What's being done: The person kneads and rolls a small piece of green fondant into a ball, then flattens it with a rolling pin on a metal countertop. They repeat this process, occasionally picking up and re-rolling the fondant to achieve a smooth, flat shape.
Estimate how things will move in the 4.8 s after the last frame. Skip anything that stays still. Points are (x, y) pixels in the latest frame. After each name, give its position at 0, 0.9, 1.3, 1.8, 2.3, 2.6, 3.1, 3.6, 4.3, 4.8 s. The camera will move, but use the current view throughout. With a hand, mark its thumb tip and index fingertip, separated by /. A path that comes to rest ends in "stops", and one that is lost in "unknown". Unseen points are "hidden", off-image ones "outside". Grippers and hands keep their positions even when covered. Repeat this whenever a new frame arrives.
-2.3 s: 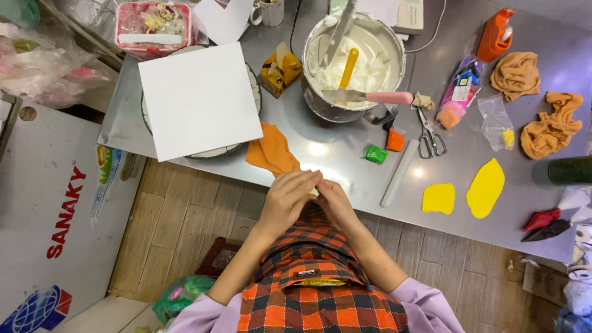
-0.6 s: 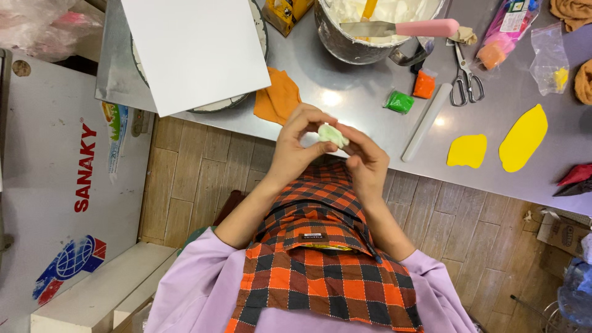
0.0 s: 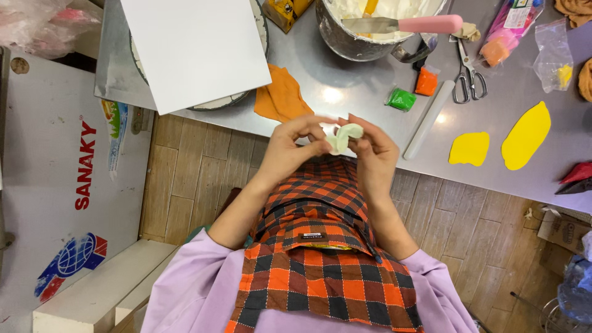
pale green fondant piece: (342, 139) (359, 147) (369, 153) (354, 105) (283, 68) (250, 86) (284, 85) (282, 98) (266, 58) (236, 9)
small bag of bright green fondant: (401, 99) (401, 99) (401, 99) (401, 99) (401, 99) (401, 99) (404, 94) (374, 96) (306, 56) (318, 72)
left hand: (331, 150)/(335, 125) (341, 223)/(361, 161) (337, 223)/(353, 143) (355, 110)/(367, 87) (283, 67)/(286, 49) (234, 66)/(257, 96) (282, 75)/(300, 60) (294, 75)/(301, 86) (265, 40)/(287, 34) (234, 8)/outside
right hand: (361, 145)/(352, 120) (373, 214)/(365, 134) (380, 215)/(375, 122) (432, 156)/(409, 55) (366, 117)/(348, 56) (333, 83)/(330, 67) (390, 111)/(405, 95) (368, 104)/(383, 85) (309, 72)/(315, 43) (315, 89)/(324, 59)

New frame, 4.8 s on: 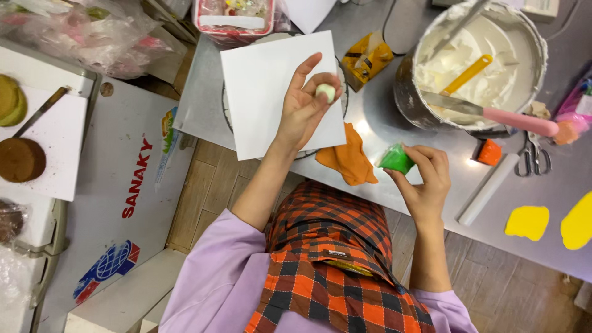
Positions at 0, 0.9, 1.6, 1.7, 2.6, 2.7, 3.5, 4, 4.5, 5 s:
pale green fondant piece: (325, 93) (347, 144) (342, 149) (342, 149) hidden hidden (326, 141) (359, 150) (408, 165) (462, 182)
small bag of bright green fondant: (396, 160) (391, 159) (389, 161) (389, 161) (382, 166) (385, 167) (396, 168) (414, 177) (503, 202) (520, 198)
left hand: (323, 94)/(319, 56) (372, 155)/(372, 144) (365, 159)/(374, 149) (366, 161)/(374, 150) (375, 174)/(374, 155) (376, 175)/(375, 158) (328, 113)/(346, 131) (377, 157)/(386, 146) (462, 202)/(470, 185) (476, 177)/(482, 167)
right hand: (386, 169)/(403, 147) (379, 167)/(395, 150) (381, 165)/(389, 152) (381, 165)/(387, 152) (383, 168)/(388, 162) (381, 167)/(389, 162) (386, 173)/(403, 164) (396, 179)/(414, 171) (464, 196)/(486, 195) (485, 201)/(506, 194)

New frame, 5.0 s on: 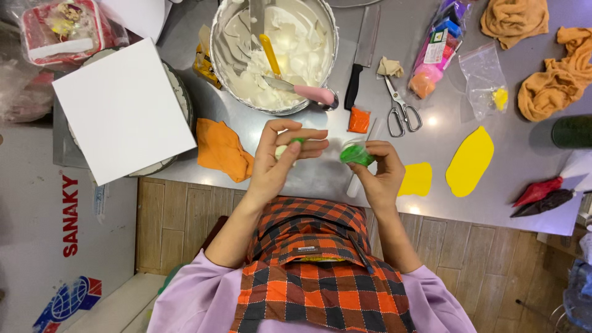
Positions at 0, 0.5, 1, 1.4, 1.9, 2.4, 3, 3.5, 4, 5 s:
pale green fondant piece: (282, 152) (287, 161) (292, 170) (289, 167) (285, 164) hidden hidden hidden hidden (118, 142)
small bag of bright green fondant: (355, 154) (343, 157) (339, 159) (334, 173) (332, 163) (341, 181) (335, 172) (342, 181) (288, 171) (87, 130)
left hand: (293, 144)/(298, 133) (299, 152)/(301, 163) (325, 164)/(318, 156) (317, 175)/(322, 166) (310, 153)/(310, 153) (336, 183)/(343, 166) (322, 166)/(312, 159) (330, 183)/(323, 175) (290, 170)/(283, 165) (136, 134)/(132, 132)
right hand: (349, 162)/(362, 152) (340, 163)/(354, 146) (330, 165)/(346, 132) (326, 175)/(335, 141) (323, 178)/(336, 139) (330, 199)/(346, 141) (336, 189)/(342, 152) (355, 160)/(352, 161) (321, 151)/(320, 150) (148, 129)/(147, 126)

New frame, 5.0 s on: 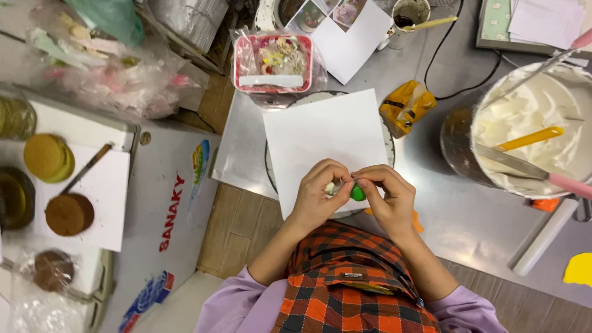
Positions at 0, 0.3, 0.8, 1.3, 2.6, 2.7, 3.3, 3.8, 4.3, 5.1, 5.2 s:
pale green fondant piece: (330, 188) (312, 170) (315, 157) (304, 153) (350, 93) (343, 78) (353, 118) (446, 207) (559, 280) outside outside
small bag of bright green fondant: (357, 191) (338, 173) (340, 154) (414, 185) (497, 218) stops
left hand: (352, 184)/(348, 181) (336, 164)/(333, 162) (331, 154)/(327, 150) (307, 161)/(310, 136) (349, 97)/(351, 80) (336, 70)/(337, 60) (349, 122)/(358, 109) (447, 214)/(464, 190) (557, 286)/(572, 280) outside outside
right hand: (359, 179)/(357, 176) (342, 162)/(340, 158) (349, 142)/(348, 144) (431, 171)/(426, 174) (355, 91)/(359, 84) (355, 78)/(360, 75) (352, 125)/(348, 114) (467, 222)/(445, 186) (583, 295)/(575, 274) outside outside

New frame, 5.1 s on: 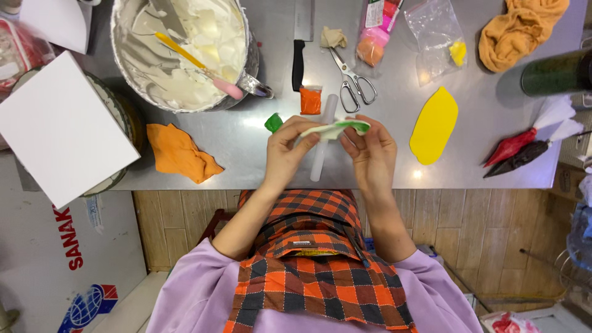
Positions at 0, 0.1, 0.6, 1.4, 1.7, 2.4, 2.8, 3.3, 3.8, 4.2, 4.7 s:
pale green fondant piece: (335, 129) (339, 128) (327, 141) (340, 139) (328, 139) (328, 126) (348, 129) (397, 121) (461, 122) (455, 90) (473, 88)
clear zip bag with yellow fondant: (438, 42) (438, 42) (438, 42) (438, 42) (438, 42) (438, 42) (438, 42) (438, 42) (430, 57) (431, 58) (419, 73)
left hand: (319, 137)/(323, 125) (329, 144)/(323, 114) (318, 134)/(313, 127) (330, 146)/(328, 115) (335, 136)/(334, 125) (311, 105)/(306, 97) (358, 131)/(354, 118) (403, 117)/(403, 77) (421, 43)/(421, 9) (423, 32)/(423, 24) (381, 50)/(417, 53)
right hand: (371, 128)/(359, 118) (364, 138)/(356, 118) (342, 149)/(339, 140) (364, 131)/(358, 118) (332, 151)/(332, 137) (353, 138)/(355, 124) (351, 138)/(360, 122) (399, 122)/(399, 98) (493, 113)/(470, 109) (431, 85)/(452, 79) (452, 82)/(452, 76)

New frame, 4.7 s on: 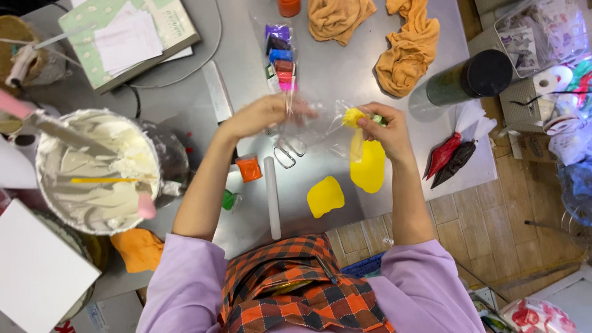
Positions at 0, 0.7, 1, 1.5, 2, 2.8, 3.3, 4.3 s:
pale green fondant piece: (376, 119) (339, 174) (331, 191) (394, 131) (391, 107) (349, 161) (334, 190) (189, 269)
clear zip bag with yellow fondant: (326, 125) (292, 187) (291, 202) (378, 93) (354, 92) (376, 110) stops
left hand: (285, 121)/(313, 116) (297, 184)/(296, 169) (303, 198)/(296, 184) (271, 221)/(267, 205) (278, 244)/(271, 236) (345, 168)/(343, 150) (329, 186)/(328, 181) (166, 286)/(156, 289)
right hand: (358, 120)/(357, 114) (316, 175)/(317, 170) (310, 194)/(310, 186) (395, 109)/(404, 100) (383, 86)/(387, 89) (359, 153)/(344, 143) (343, 195)/(325, 172) (207, 257)/(210, 253)

